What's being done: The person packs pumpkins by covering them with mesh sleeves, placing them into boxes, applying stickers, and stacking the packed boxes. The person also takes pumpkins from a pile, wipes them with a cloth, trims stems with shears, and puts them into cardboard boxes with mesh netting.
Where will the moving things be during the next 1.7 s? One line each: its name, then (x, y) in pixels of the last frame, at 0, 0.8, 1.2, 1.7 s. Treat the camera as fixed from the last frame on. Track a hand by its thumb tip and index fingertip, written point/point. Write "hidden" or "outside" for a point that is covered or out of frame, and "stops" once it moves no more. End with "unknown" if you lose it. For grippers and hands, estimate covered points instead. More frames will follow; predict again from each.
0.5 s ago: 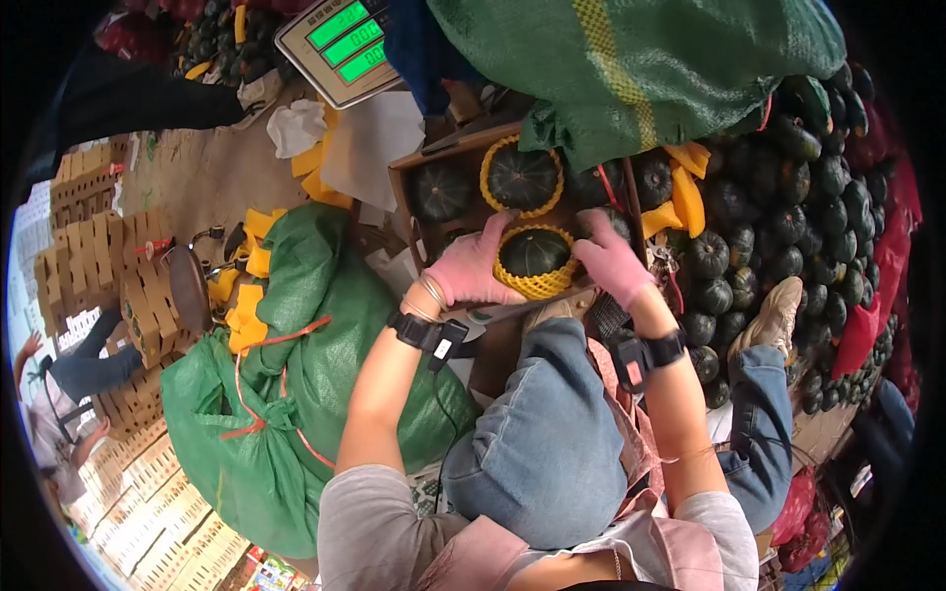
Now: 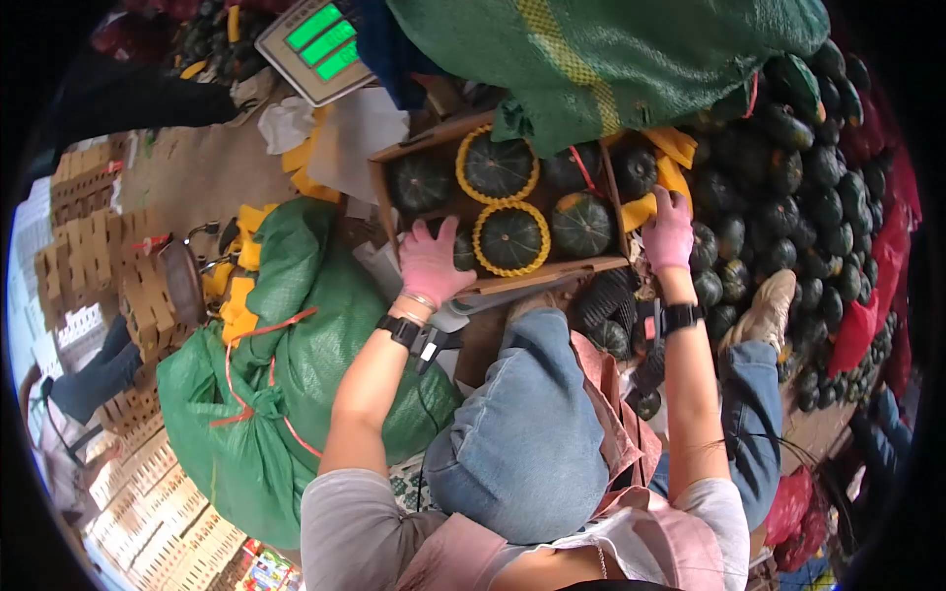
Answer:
bare dark green pumpkin: (448, 248) (561, 250) (566, 264) (569, 249)
yellow foam mesh sleeve: (640, 211) (676, 186) (670, 194) (664, 250)
left hand: (463, 279)/(445, 220) (572, 275)/(564, 254) (589, 289)/(587, 271) (607, 324)/(626, 279)
right hand: (651, 216)/(662, 189) (636, 206)/(643, 193) (626, 224)/(635, 199) (650, 271)/(646, 261)

